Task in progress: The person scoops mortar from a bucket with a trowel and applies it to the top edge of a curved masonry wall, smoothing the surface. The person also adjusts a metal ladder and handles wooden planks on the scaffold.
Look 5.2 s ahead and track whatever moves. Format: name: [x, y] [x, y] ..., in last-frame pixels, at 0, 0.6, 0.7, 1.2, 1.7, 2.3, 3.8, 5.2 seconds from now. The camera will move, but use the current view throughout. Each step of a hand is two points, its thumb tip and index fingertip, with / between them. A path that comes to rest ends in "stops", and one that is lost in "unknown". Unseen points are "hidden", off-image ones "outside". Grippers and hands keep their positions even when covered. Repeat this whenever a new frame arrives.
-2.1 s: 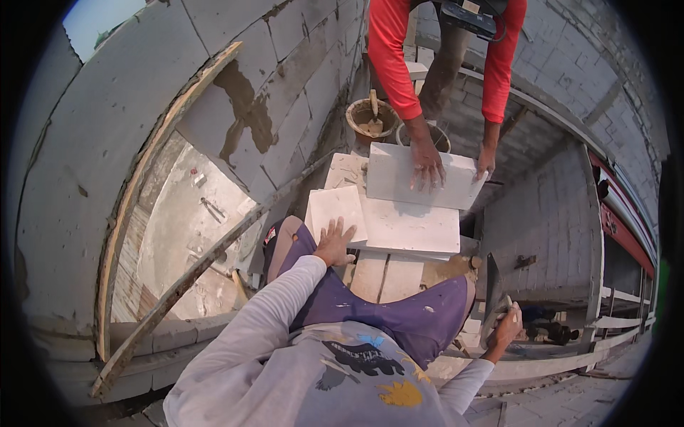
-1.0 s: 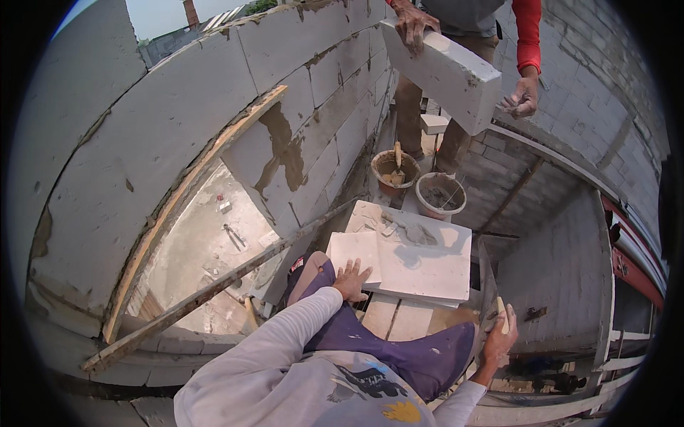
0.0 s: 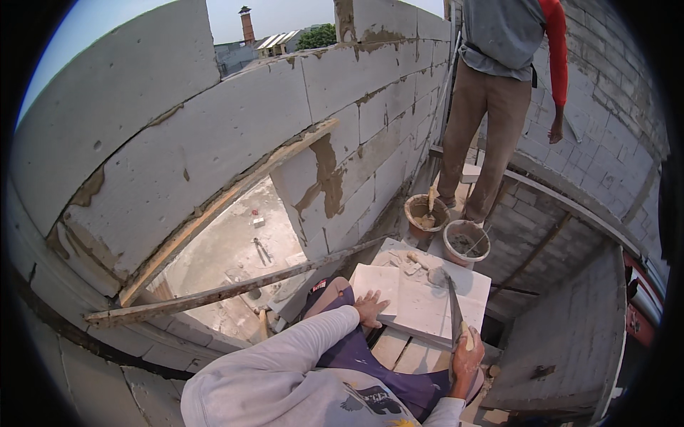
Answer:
hand saw with pale handle: [456, 312] [458, 312] [457, 312] [456, 313] [462, 309] [472, 301] [453, 312] [422, 287]
right hand: [466, 335]/[473, 328] [466, 335]/[470, 330] [466, 335]/[470, 330] [468, 337]/[474, 331] [470, 340]/[474, 335] [465, 355]/[468, 349] [467, 375]/[457, 375] [417, 318]/[418, 316]

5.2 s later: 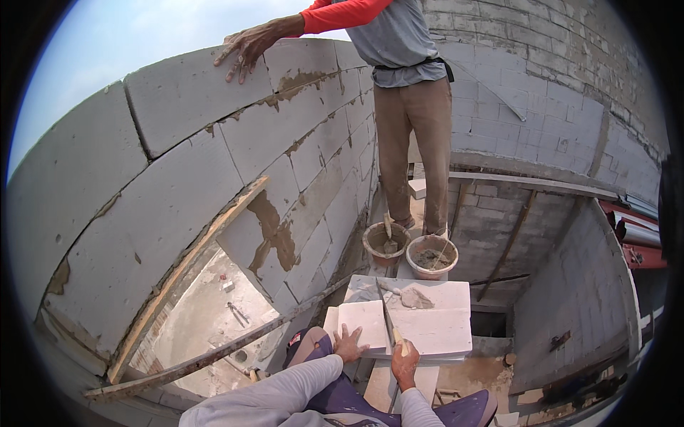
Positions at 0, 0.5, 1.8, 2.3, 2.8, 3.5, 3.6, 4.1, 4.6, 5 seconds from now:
hand saw with pale handle: [389, 318] [394, 323] [408, 332] [402, 323] stops
wooden-handled mortar trowel: [403, 294] [403, 294] [403, 294] [403, 294] [403, 294] [403, 294] [403, 294] [391, 280] [434, 266] [430, 239]
right hand: [399, 345]/[400, 343] [414, 348]/[410, 350] [444, 361]/[447, 367] [455, 355]/[474, 365] [435, 335]/[453, 334] [406, 297]/[404, 290] [398, 297]/[396, 289] [394, 299]/[397, 286] [453, 272]/[450, 275] [435, 247]/[441, 244]

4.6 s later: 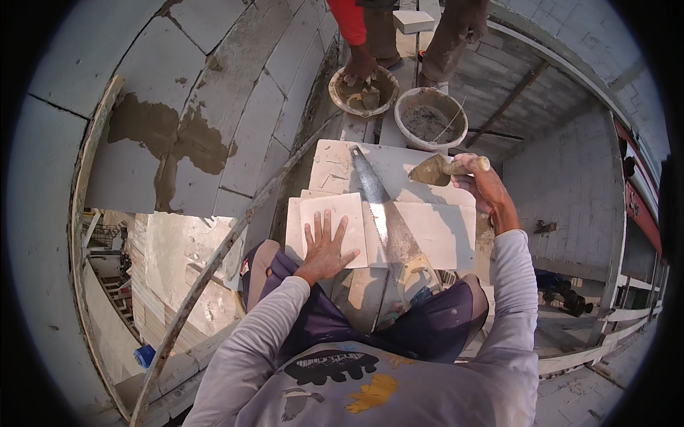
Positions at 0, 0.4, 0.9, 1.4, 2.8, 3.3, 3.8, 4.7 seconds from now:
wooden-handled mortar trowel: [445, 169] [438, 110] [415, 111] [416, 112] [429, 135] hidden hidden hidden
right hand: [464, 161]/[458, 160] [437, 111]/[446, 106] [433, 111]/[435, 110] [438, 121]/[440, 118] [469, 141]/[461, 150] [552, 321]/[492, 300] unknown

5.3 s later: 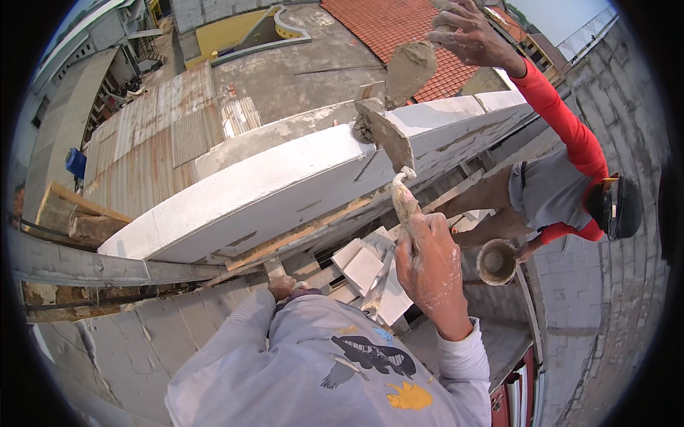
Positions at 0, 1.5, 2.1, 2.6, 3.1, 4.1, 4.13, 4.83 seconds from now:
wooden-handled mortar trowel: [393, 153] [394, 124] [396, 139] [400, 137] [395, 142] stops
right hand: [406, 243]/[408, 204] [409, 220]/[412, 183] [419, 209]/[419, 171] [419, 209]/[422, 180] [418, 210]/[418, 175] [421, 211]/[421, 182] [422, 214]/[422, 185] [415, 208]/[415, 186]

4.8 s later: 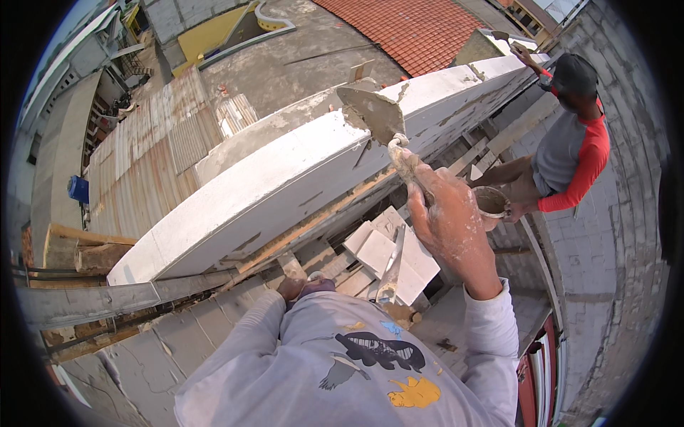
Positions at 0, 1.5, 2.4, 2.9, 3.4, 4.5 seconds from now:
wooden-handled mortar trowel: [383, 123] [383, 126] [309, 199] [335, 230] [436, 268] [421, 79]
left hand: [305, 284]/[300, 285] [298, 283]/[294, 283] [273, 272]/[266, 267] [286, 269]/[278, 264] [286, 292]/[280, 290] [308, 279]/[307, 276]
right hand: [416, 193]/[413, 169] [416, 194]/[416, 161] [313, 240]/[319, 231] [340, 265]/[348, 256] [429, 280]/[431, 284] [449, 20]/[439, 0]

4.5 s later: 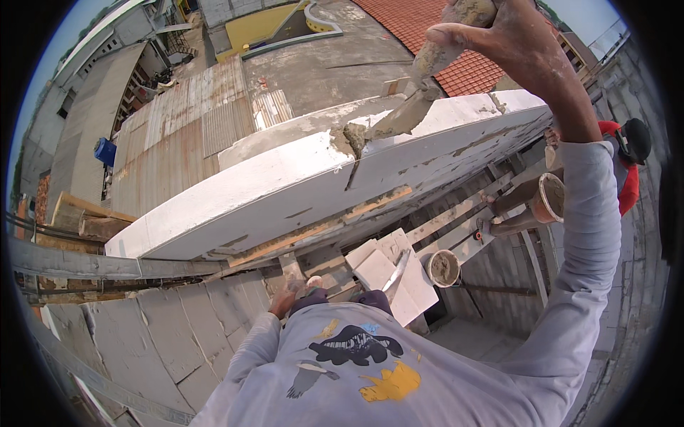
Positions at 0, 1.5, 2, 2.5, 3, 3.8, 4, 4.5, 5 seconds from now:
wooden-handled mortar trowel: [409, 110] [365, 127] [364, 136] [363, 136] [366, 134] [303, 67] [289, 36] [314, 31] [287, 21]
left hand: [297, 285]/[298, 283] [280, 301]/[280, 297] [358, 193]/[364, 182] [353, 185]/[361, 173] [354, 190]/[358, 174] [353, 200]/[348, 181] [353, 204]/[346, 184] stops
right hand: [446, 43]/[440, 19] [308, 23]/[324, 29] [315, 37]/[332, 29] [301, 43]/[317, 28] [291, 39]/[305, 26] [283, 77]/[300, 56] [276, 71]/[292, 47] [298, 46]/[319, 21] [276, 49]/[298, 18]

